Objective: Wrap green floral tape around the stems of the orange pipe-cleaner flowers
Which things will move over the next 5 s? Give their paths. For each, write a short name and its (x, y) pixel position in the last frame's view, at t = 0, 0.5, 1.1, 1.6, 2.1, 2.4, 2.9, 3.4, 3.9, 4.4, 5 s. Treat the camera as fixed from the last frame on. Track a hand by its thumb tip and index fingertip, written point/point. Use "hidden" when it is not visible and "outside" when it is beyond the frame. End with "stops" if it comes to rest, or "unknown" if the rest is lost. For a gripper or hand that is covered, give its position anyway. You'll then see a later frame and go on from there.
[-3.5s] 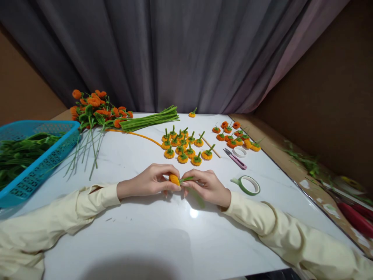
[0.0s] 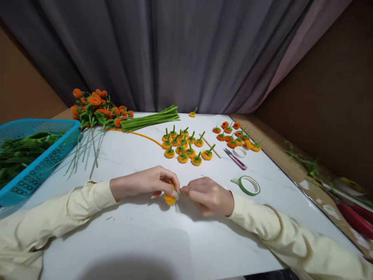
orange pipe-cleaner flower: (170, 198) (167, 203) (170, 185) (167, 204) (166, 187) (164, 188) (161, 190) hidden hidden hidden (159, 196)
strip of green floral tape: (177, 194) (174, 203) (198, 212) (202, 219) (180, 200) (186, 200) (185, 203) (184, 206) (186, 207) hidden hidden
left hand: (179, 195)/(179, 196) (176, 200)/(178, 198) (178, 192)/(176, 190) (173, 200)/(176, 204) (174, 183)/(173, 186) (172, 175)/(172, 179) (169, 188)/(170, 190) (168, 184)/(166, 196) (170, 181)/(167, 189) (166, 180)/(171, 190) (173, 201)/(168, 197)
right hand: (190, 195)/(182, 200) (184, 209)/(178, 199) (181, 191)/(182, 198) (183, 198)/(179, 203) (182, 188)/(174, 184) (177, 176)/(176, 182) (178, 190)/(173, 188) (176, 187)/(177, 192) (179, 185)/(178, 192) (179, 185)/(174, 189) (180, 198)/(173, 194)

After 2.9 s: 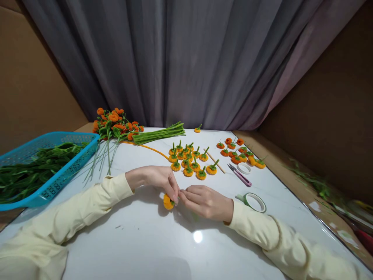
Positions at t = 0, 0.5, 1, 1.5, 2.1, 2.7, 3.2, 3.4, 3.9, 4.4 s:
orange pipe-cleaner flower: (168, 201) hidden hidden hidden (167, 207) (167, 213) (168, 218) (172, 201) (171, 204) (171, 206)
left hand: (176, 200)/(177, 202) (175, 196)/(173, 207) (176, 193)/(174, 201) (173, 192)/(178, 201) (179, 213)/(175, 208) (174, 192)/(177, 201) (180, 221)/(175, 213) (185, 210)/(179, 199) (178, 198)/(172, 208) (183, 209)/(176, 204)
right hand: (184, 202)/(179, 200) (183, 199)/(183, 204) (185, 197)/(184, 205) (185, 197)/(181, 201) (186, 209)/(180, 206) (184, 198)/(182, 202) (186, 218)/(179, 212) (184, 206)/(183, 206) (185, 198)/(181, 202) (184, 200)/(183, 203)

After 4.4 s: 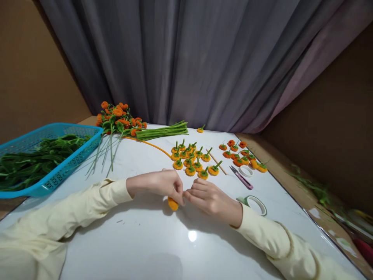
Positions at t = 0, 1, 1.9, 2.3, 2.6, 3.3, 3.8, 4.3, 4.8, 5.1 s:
left hand: (185, 207)/(178, 202) (183, 202)/(182, 204) (185, 201)/(178, 203) (184, 200)/(176, 205) (180, 198)/(175, 206) (187, 205)/(181, 206) (188, 204)/(180, 205) (190, 199)/(180, 206) (188, 205)/(179, 207) (183, 195)/(180, 206)
right hand: (187, 199)/(185, 201) (193, 202)/(186, 195) (187, 198)/(185, 201) (185, 201)/(186, 203) (186, 202)/(186, 205) (190, 198)/(189, 204) (195, 199)/(191, 202) (190, 194)/(191, 199) (191, 203)/(199, 214) (192, 200)/(193, 208)

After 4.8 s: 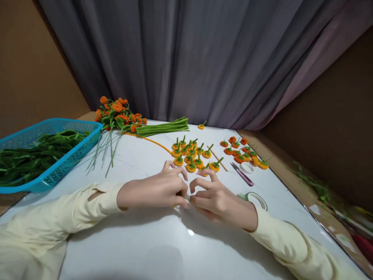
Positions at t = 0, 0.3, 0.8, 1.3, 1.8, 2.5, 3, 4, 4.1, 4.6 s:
orange pipe-cleaner flower: hidden hidden (170, 207) hidden hidden hidden (176, 183) (167, 198) (167, 198) hidden
left hand: (189, 202)/(179, 204) (184, 192)/(181, 203) (188, 208)/(180, 212) (186, 195)/(181, 205) (183, 190)/(176, 192) (179, 186)/(174, 196) (180, 188)/(181, 185) (182, 197)/(176, 200) (182, 196)/(174, 202) (174, 184)/(177, 194)
right hand: (192, 201)/(200, 211) (193, 197)/(194, 205) (195, 205)/(196, 208) (195, 197)/(196, 204) (186, 188)/(187, 192) (190, 188)/(188, 193) (191, 187)/(187, 191) (193, 199)/(190, 200) (192, 199)/(190, 201) (190, 189)/(189, 196)

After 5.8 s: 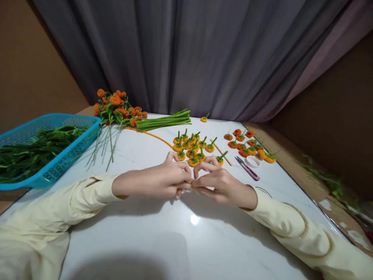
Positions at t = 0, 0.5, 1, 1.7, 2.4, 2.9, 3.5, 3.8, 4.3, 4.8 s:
pink thread snips: (248, 169) (248, 169) (248, 169) (248, 169) (271, 162) (270, 160) (256, 159) (249, 162) (233, 174) (229, 177)
left hand: (186, 184)/(180, 195) (185, 180)/(184, 187) (186, 188)/(179, 199) (192, 178)/(183, 187) (190, 177)/(184, 186) stops
right hand: (193, 186)/(192, 192) (193, 183)/(192, 188) (193, 190)/(193, 196) (262, 160)/(258, 160) (265, 155)/(258, 158) (264, 155)/(266, 165) (254, 160)/(246, 166) (248, 166)/(240, 170) (230, 178)/(226, 182) (227, 179)/(221, 180)

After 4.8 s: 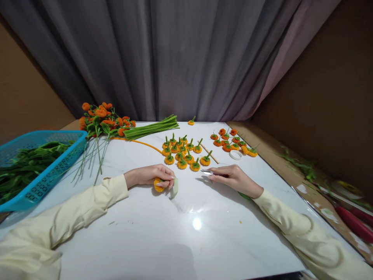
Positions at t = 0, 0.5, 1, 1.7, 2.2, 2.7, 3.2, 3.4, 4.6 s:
pink thread snips: (213, 174) (210, 176) (211, 175) (210, 176) (210, 177) (209, 177) (209, 177) (209, 178) (190, 184)
right hand: (211, 177)/(208, 178) (209, 179)/(203, 174) (208, 179)/(208, 180) (208, 179)/(209, 182) (208, 180)/(209, 183) (208, 181)/(208, 183) (208, 180)/(208, 184) (207, 181)/(208, 184) (189, 183)/(187, 192)

